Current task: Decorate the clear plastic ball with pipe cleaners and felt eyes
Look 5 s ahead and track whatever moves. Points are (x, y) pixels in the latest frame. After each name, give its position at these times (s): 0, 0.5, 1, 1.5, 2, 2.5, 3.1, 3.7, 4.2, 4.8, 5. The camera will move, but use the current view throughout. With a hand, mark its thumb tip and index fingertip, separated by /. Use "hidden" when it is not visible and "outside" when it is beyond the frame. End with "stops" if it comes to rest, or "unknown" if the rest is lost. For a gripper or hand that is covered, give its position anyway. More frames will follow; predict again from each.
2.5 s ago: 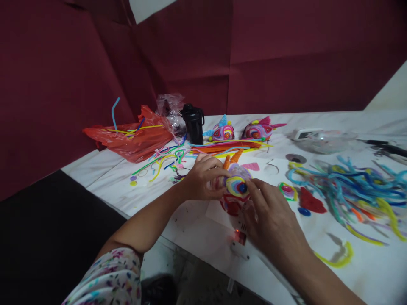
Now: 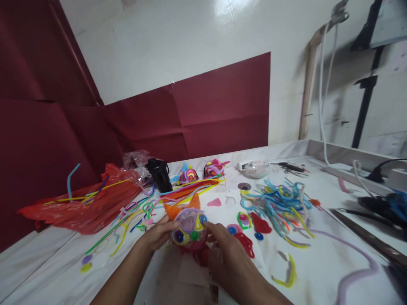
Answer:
clear plastic ball decorated with eyes and orange ears: (190, 229) (190, 229) (191, 229) (192, 228) (193, 226) (194, 224) (195, 222) stops
left hand: (179, 225)/(188, 208) (178, 225)/(187, 211) (178, 215)/(188, 213) (178, 215)/(183, 213) (178, 215)/(185, 201) (180, 213)/(184, 200) (178, 211)/(181, 200) (177, 211)/(180, 200) stops

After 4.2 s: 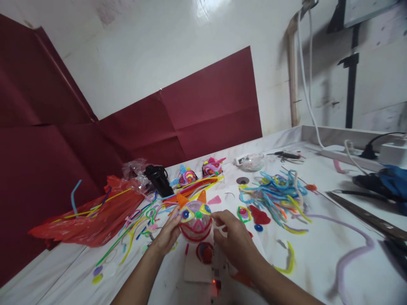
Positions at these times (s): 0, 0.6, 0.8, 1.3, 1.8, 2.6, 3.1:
left hand: (177, 215)/(180, 201) (178, 214)/(179, 202) (178, 214)/(178, 202) (177, 214)/(179, 202) (176, 210)/(178, 200) (164, 207)/(165, 207) (142, 273)/(142, 282)

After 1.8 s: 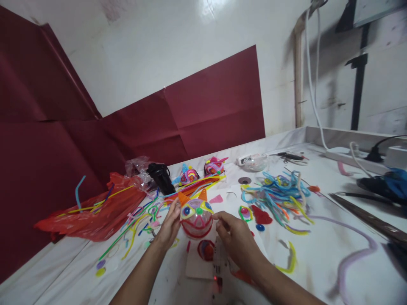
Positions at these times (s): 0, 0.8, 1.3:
left hand: (178, 208)/(180, 197) (166, 204)/(167, 205) (145, 267)/(145, 276)

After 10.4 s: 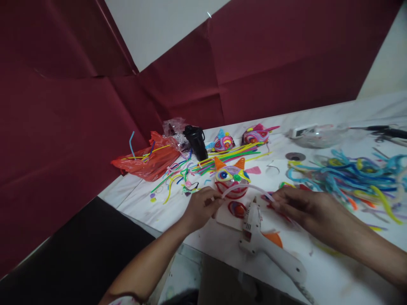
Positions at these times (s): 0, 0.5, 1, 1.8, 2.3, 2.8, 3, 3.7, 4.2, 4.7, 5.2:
long lilac pipe cleaner: (265, 194) (253, 181) (254, 165) (252, 179) (249, 180) (250, 177) (250, 180) (242, 169) (236, 164) (231, 171) (228, 182)
left hand: (225, 200)/(223, 204) (226, 192)/(224, 193) (217, 173)/(220, 174) (216, 179)/(219, 178) (214, 179)/(221, 175) (217, 178)/(220, 177) (217, 179)/(220, 178) (212, 174)/(215, 174) (210, 167)/(213, 166) (209, 170)/(214, 168) (212, 167)/(218, 170)
right hand: (271, 199)/(276, 209) (262, 189)/(265, 202) unknown

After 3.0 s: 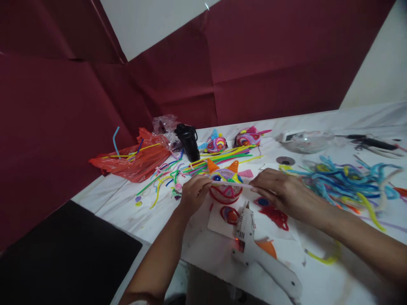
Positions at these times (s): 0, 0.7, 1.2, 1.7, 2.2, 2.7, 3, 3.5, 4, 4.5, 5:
clear plastic ball decorated with eyes and orange ears: (225, 186) (225, 186) (226, 183) (223, 191) (220, 192) (220, 193) (220, 195) (221, 198) stops
long lilac pipe cleaner: (245, 186) (237, 174) (230, 167) (225, 176) (222, 187) (220, 177) (218, 179) (217, 180) stops
left hand: (210, 184)/(213, 182) (205, 178)/(208, 177) (203, 170)/(206, 169) (202, 173)/(207, 171) (205, 170)/(211, 173) (210, 178)/(212, 176) (210, 183)/(211, 181) (211, 187)/(210, 185) (210, 189)/(210, 188) (208, 191)/(212, 192) (207, 191)/(212, 191)
right hand: (254, 187)/(247, 189) (243, 173)/(238, 176) (235, 167)/(237, 172) (235, 180)/(233, 184) (233, 187)/(230, 189) (226, 193)/(222, 182) (223, 197)/(215, 187) (226, 201)/(217, 190) (230, 204)/(219, 191) (230, 204)/(221, 194) (228, 205)/(219, 195)

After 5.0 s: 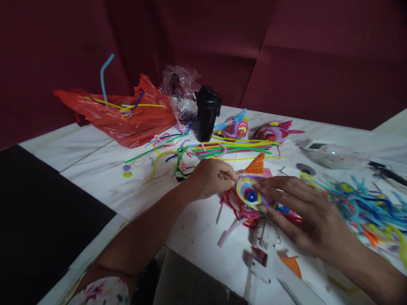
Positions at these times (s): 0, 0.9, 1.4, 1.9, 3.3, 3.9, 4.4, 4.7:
left hand: (231, 183)/(238, 184) (232, 187)/(238, 185) (233, 186)/(234, 197) (233, 181)/(243, 181) (243, 187)/(240, 184) (243, 185)/(237, 182) stops
right hand: (263, 208)/(257, 194) (262, 207)/(255, 195) (263, 207)/(255, 195) (270, 206)/(264, 194) (270, 206)/(262, 192) (269, 205)/(261, 193) (268, 206)/(262, 194) (273, 206)/(264, 194)

